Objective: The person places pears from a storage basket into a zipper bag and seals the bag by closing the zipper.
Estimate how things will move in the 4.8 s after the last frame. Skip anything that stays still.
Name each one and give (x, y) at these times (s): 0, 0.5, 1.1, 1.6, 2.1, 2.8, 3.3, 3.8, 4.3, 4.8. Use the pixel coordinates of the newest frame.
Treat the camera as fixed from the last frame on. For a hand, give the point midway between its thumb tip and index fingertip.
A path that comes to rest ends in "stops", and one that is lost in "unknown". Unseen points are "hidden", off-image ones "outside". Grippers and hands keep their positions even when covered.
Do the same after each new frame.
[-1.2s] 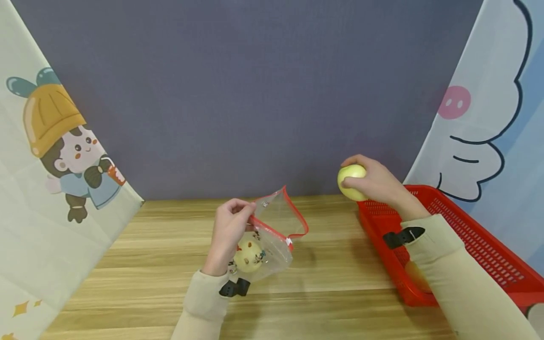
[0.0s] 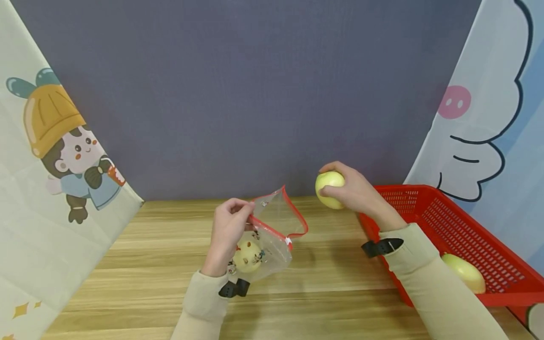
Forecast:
clear zipper bag with red zip: (269, 236) (264, 235) (263, 235) (264, 234) (262, 235) (259, 238) (259, 239) (257, 240) (260, 239) (264, 237)
yellow pear: (332, 189) (315, 193) (302, 196) (292, 201) (284, 204) (275, 209) (272, 213) (257, 261) stops
right hand: (324, 182) (310, 186) (298, 190) (288, 194) (279, 198) (270, 204) (265, 207) (265, 211) (272, 218) (287, 212)

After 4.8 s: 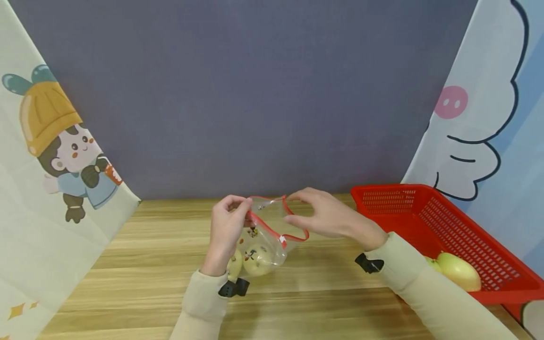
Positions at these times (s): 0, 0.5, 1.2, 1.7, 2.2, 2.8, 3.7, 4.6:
left hand: (253, 203) (253, 203) (255, 205) (259, 206) stops
right hand: (288, 211) (302, 206) (325, 195) (347, 190) (371, 187) (391, 202) (400, 229) (405, 252)

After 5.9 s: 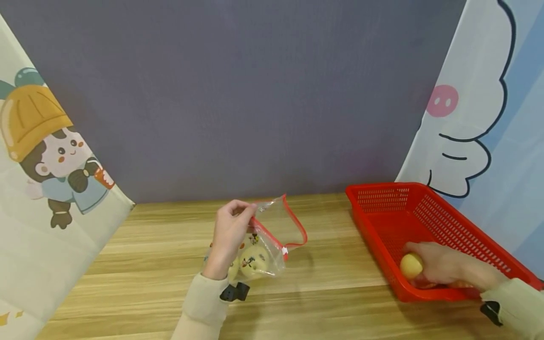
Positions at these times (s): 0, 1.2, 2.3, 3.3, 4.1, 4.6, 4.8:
clear zipper bag with red zip: (266, 238) (266, 239) (265, 237) (251, 240) stops
yellow pear: (415, 266) (416, 250) (417, 233) (382, 217) (358, 205) (342, 201) (333, 200)
left hand: (257, 208) (257, 209) (257, 208) (243, 210) stops
right hand: (410, 271) (411, 256) (412, 233) (379, 214) (353, 201) (338, 196) (330, 196)

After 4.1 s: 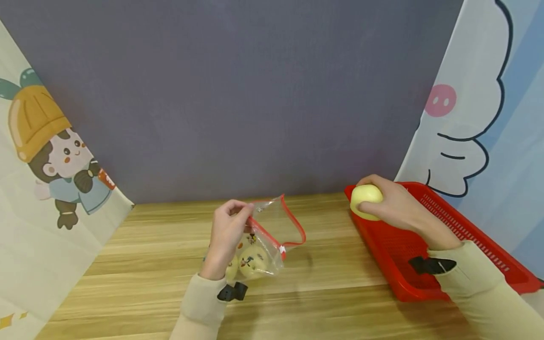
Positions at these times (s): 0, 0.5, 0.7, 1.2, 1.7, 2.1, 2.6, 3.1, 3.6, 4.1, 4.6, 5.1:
yellow pear: (367, 202) (352, 198) (345, 197) (329, 197) (310, 201) (298, 206) (287, 212) (278, 216) (273, 217) (278, 245) stops
right hand: (361, 198) (347, 194) (340, 194) (324, 193) (305, 197) (293, 202) (281, 209) (270, 215) (265, 214) (268, 220) (278, 221) (297, 209)

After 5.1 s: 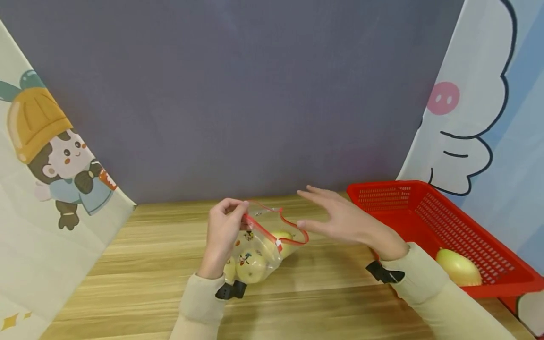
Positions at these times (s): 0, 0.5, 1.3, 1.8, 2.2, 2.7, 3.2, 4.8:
right hand: (300, 209) (328, 200) (375, 204) (399, 209) (411, 215) (427, 229) (430, 244) (432, 258)

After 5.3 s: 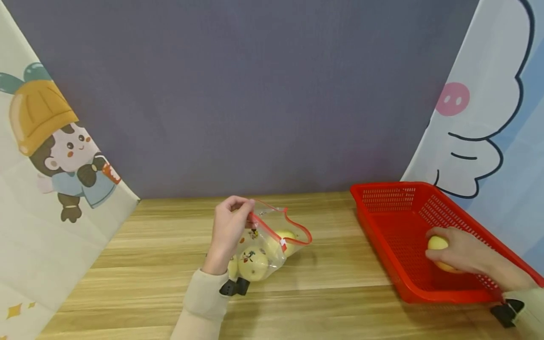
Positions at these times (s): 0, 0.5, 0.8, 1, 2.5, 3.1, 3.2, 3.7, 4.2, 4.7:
clear zipper bag with red zip: (265, 242) (266, 241) (266, 242) (265, 241) (266, 242) (265, 243) (266, 243) (265, 243) (277, 234) (277, 234)
elongated yellow pear: (445, 254) (443, 247) (440, 242) (440, 241) (397, 211) (380, 202) (378, 200) (362, 196) (362, 184) (351, 188)
left hand: (256, 203) (256, 203) (255, 204) (256, 204) (256, 203) (255, 204) (255, 204) (255, 205) (266, 198) (266, 198)
right hand: (431, 247) (428, 242) (427, 236) (426, 235) (387, 205) (369, 195) (366, 193) (351, 188) (344, 182) (334, 185)

